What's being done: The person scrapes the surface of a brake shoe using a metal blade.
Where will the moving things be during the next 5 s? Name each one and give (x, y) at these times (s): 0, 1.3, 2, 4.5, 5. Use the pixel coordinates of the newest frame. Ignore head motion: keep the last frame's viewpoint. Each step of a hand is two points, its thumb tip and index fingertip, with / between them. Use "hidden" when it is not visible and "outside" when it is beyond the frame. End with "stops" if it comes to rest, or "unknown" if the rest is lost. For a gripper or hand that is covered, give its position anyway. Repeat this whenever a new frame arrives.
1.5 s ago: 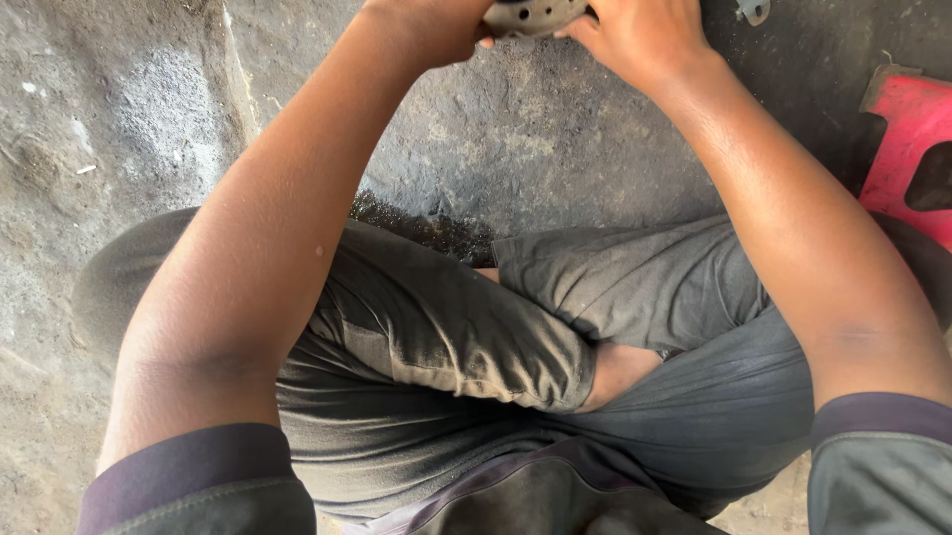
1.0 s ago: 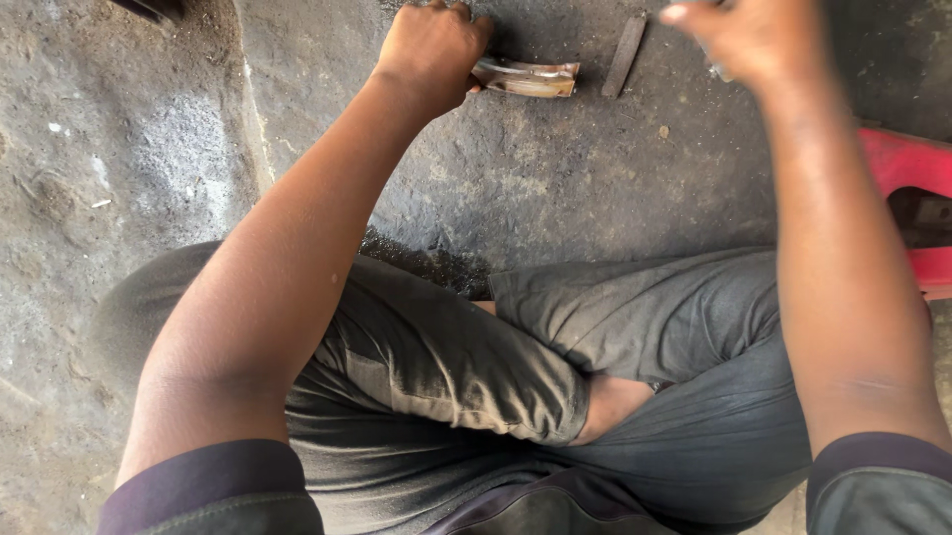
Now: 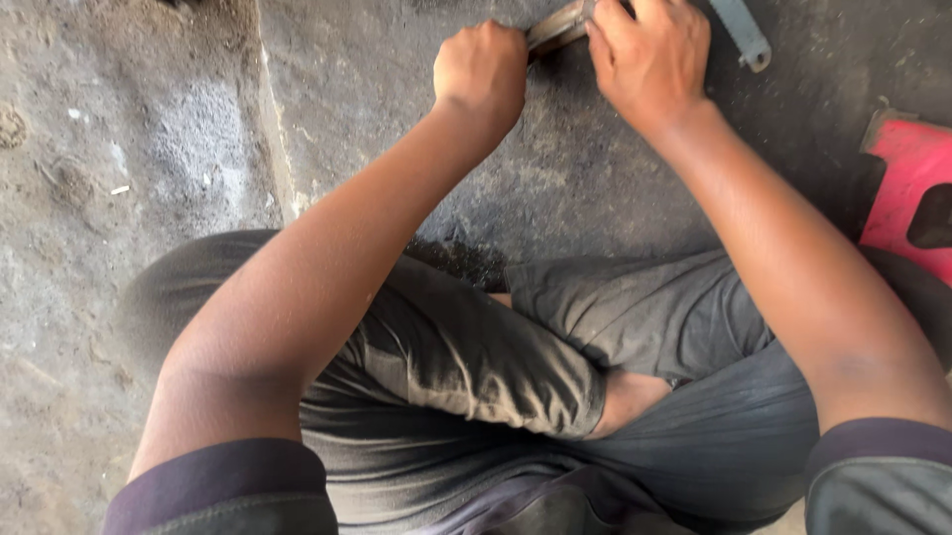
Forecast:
curved metal brake shoe: (533, 39) (527, 26) (539, 22) (554, 31) (554, 30)
left hand: (494, 75)/(500, 67) (498, 44)/(489, 3) (497, 38)/(495, 44) (515, 79)/(512, 69) (519, 82)/(524, 70)
right hand: (596, 24)/(608, 14) (590, 28)/outside (602, 13)/outside unknown

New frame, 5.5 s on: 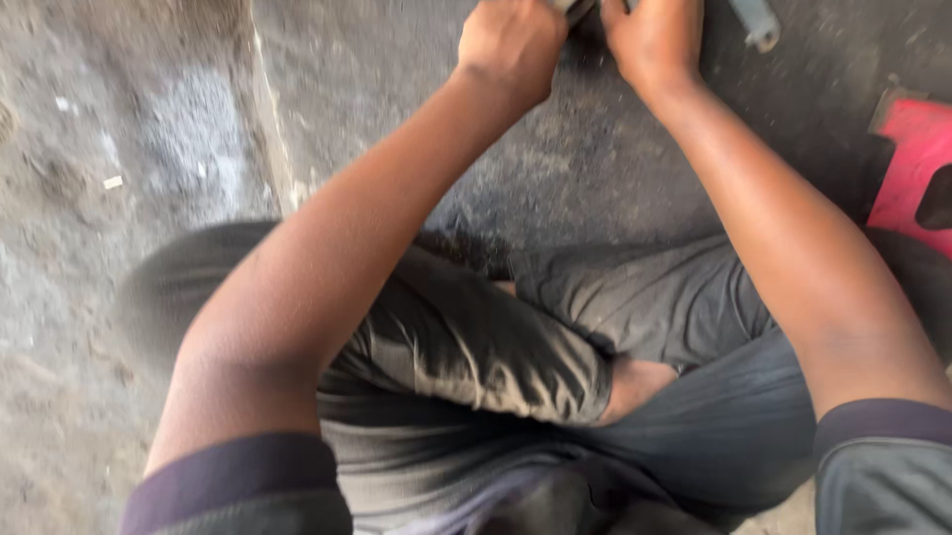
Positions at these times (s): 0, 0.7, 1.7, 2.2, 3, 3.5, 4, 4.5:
small dark gray scraping strip: (625, 4) (596, 19) (605, 11) outside outside (601, 10) outside outside
right hand: (596, 5)/outside (592, 20)/(596, 8) (595, 19)/(605, 5) (602, 12)/(603, 11) (595, 10)/(605, 1) (596, 14)/(608, 12) (600, 7)/(612, 8) (603, 6)/outside

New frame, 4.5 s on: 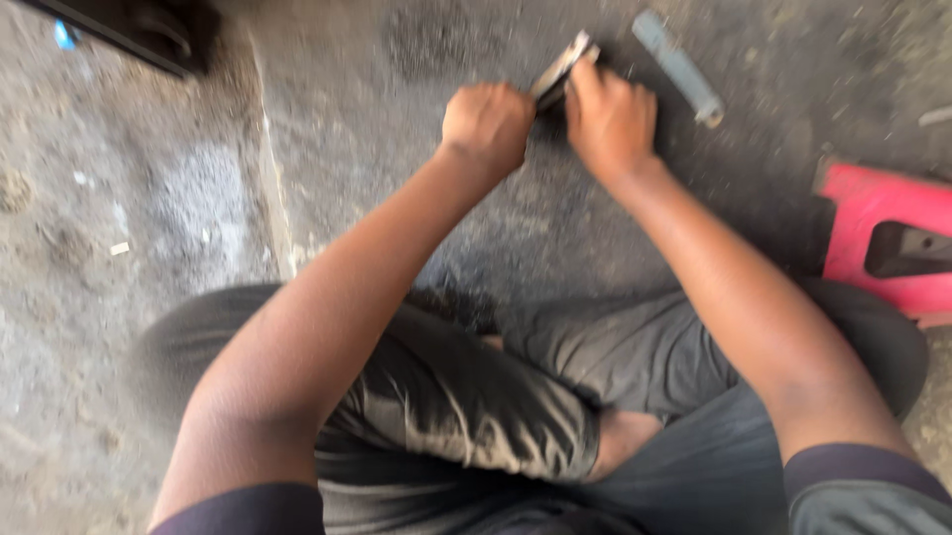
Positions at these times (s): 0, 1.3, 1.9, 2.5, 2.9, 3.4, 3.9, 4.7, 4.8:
small dark gray scraping strip: (579, 73) (551, 96) (581, 75) (582, 75) (573, 84) (581, 85) (549, 109) (581, 77) (559, 103)
left hand: (508, 137)/(511, 126) (505, 123)/(508, 121) (503, 123)/(506, 122) (498, 126)/(499, 121) (500, 127)/(501, 122) (500, 123)/(500, 121) (499, 125)/(500, 121) (502, 118)/(504, 117) (503, 116)/(507, 116)
right hand: (569, 86)/(579, 66) (558, 99)/(573, 98) (563, 80)/(583, 85) (562, 79)/(579, 87) (560, 88)/(573, 90) (561, 84)/(583, 98) (558, 91)/(564, 97) (562, 87)/(574, 90) (560, 89)/(570, 88)

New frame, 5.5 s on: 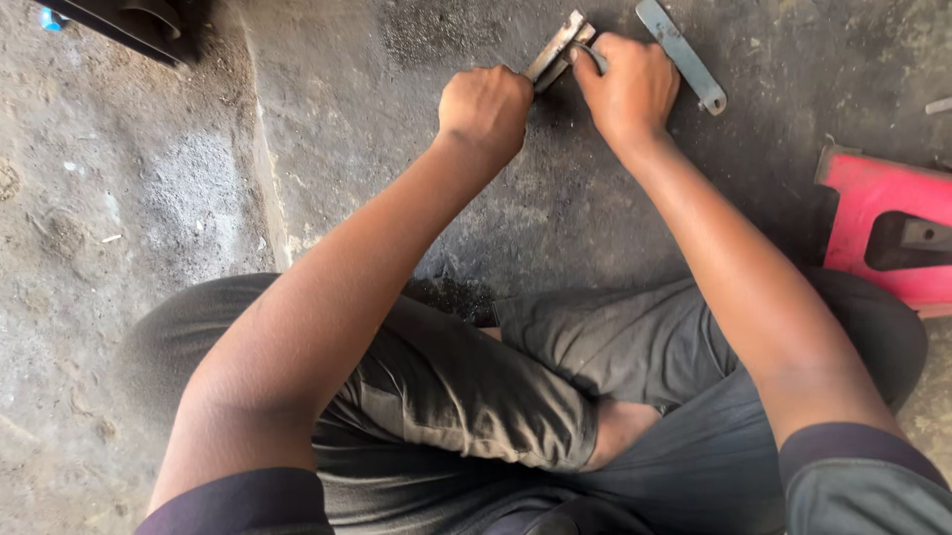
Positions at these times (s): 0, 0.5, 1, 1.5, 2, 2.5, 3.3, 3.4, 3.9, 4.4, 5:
small dark gray scraping strip: (592, 56) (568, 93) (562, 89) (576, 80) (593, 54) (587, 52) outside outside (582, 70) (569, 88) (569, 81)
left hand: (500, 120)/(502, 117) (504, 116)/(509, 115) (507, 118)/(511, 120) (503, 119)/(510, 114) (506, 117)/(511, 117) (503, 118)/(509, 118) (500, 121)/(494, 92) (502, 119)/(498, 91) (524, 135)/(524, 77) (532, 162)/(523, 74) (535, 163)/(503, 127)
right hand: (567, 66)/(586, 76) (557, 69)/(576, 81) (557, 73)/(574, 81) (559, 70)/(576, 88) (562, 66)/(584, 80) (574, 61)/(591, 67) outside outside (579, 65)/(600, 68) (551, 101)/(571, 114) (553, 101)/(567, 110)

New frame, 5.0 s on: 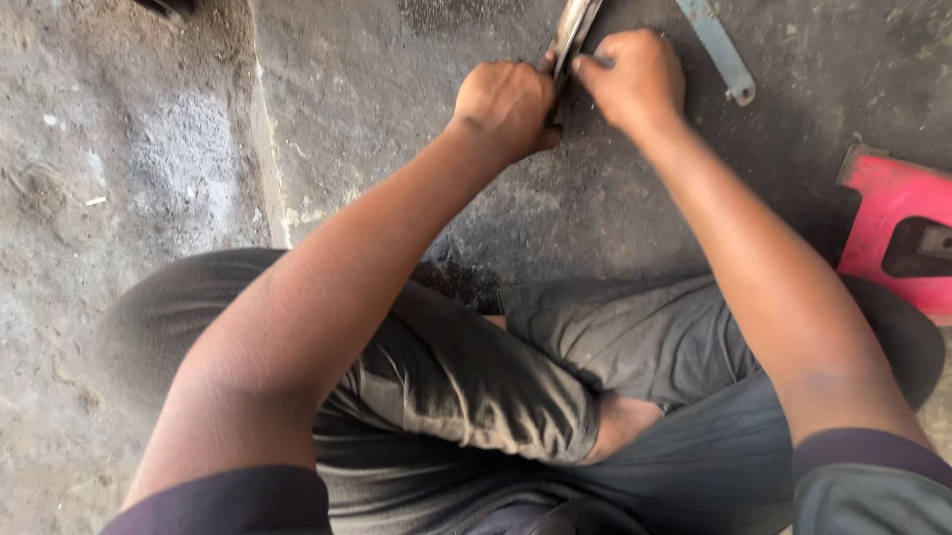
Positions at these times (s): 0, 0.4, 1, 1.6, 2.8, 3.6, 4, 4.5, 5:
small dark gray scraping strip: (597, 61) (587, 93) (588, 97) (586, 101) (576, 106) (593, 77) (592, 77) (582, 105) (569, 94)
left hand: (554, 147)/(521, 107) (556, 142)/(525, 107) (543, 145)/(541, 65) (546, 143)/(517, 111) (552, 144)/(523, 120) (551, 145)/(526, 115) (554, 144)/(522, 113) (552, 147)/(524, 115) (555, 134)/(524, 102)
right hand: (577, 82)/(591, 93) (570, 88)/(584, 94) (566, 97)/(583, 106) (573, 91)/(594, 104) (568, 100)/(584, 110) (578, 86)/(595, 100) (573, 83)/(591, 101) (572, 100)/(579, 102) (569, 95)/(579, 102)

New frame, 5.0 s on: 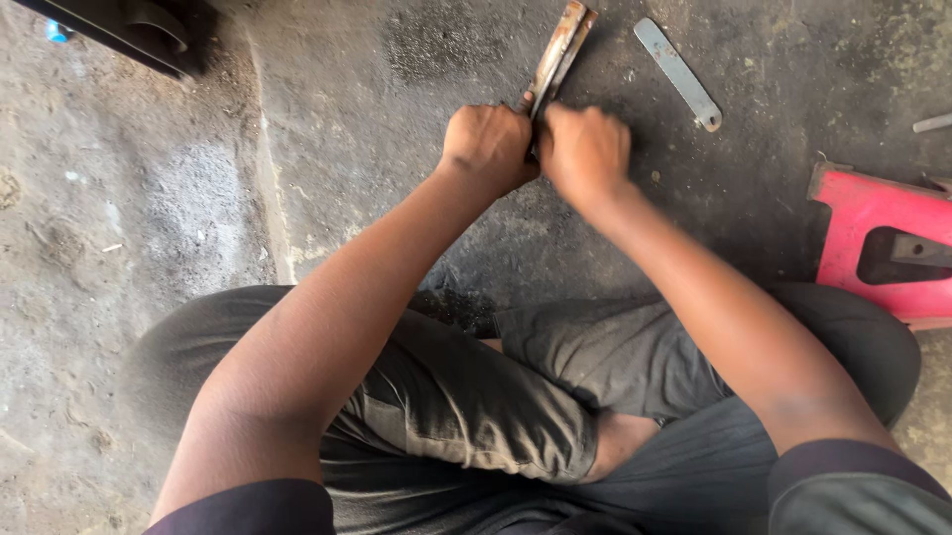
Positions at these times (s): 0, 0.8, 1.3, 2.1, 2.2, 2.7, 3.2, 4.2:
curved metal brake shoe: (544, 86) (543, 93) (542, 82) (541, 93) (537, 81) (543, 101) (545, 86) (555, 64)
small dark gray scraping strip: (543, 125) (550, 138) (554, 112) (558, 122) (556, 104) (553, 140) (555, 131) outside
left hand: (534, 162)/(503, 135) (532, 171)/(501, 152) (532, 170)/(501, 148) (534, 173)/(506, 140) (533, 172)/(506, 136) (533, 173)/(506, 148) (534, 169)/(504, 149) (542, 120)/(526, 80)
right hand: (543, 126)/(553, 132) (544, 126)/(557, 135) (541, 115)/(552, 121) (543, 120)/(561, 136) (543, 112)/(564, 128) (548, 135)/(555, 139) (546, 130)/(563, 141) outside

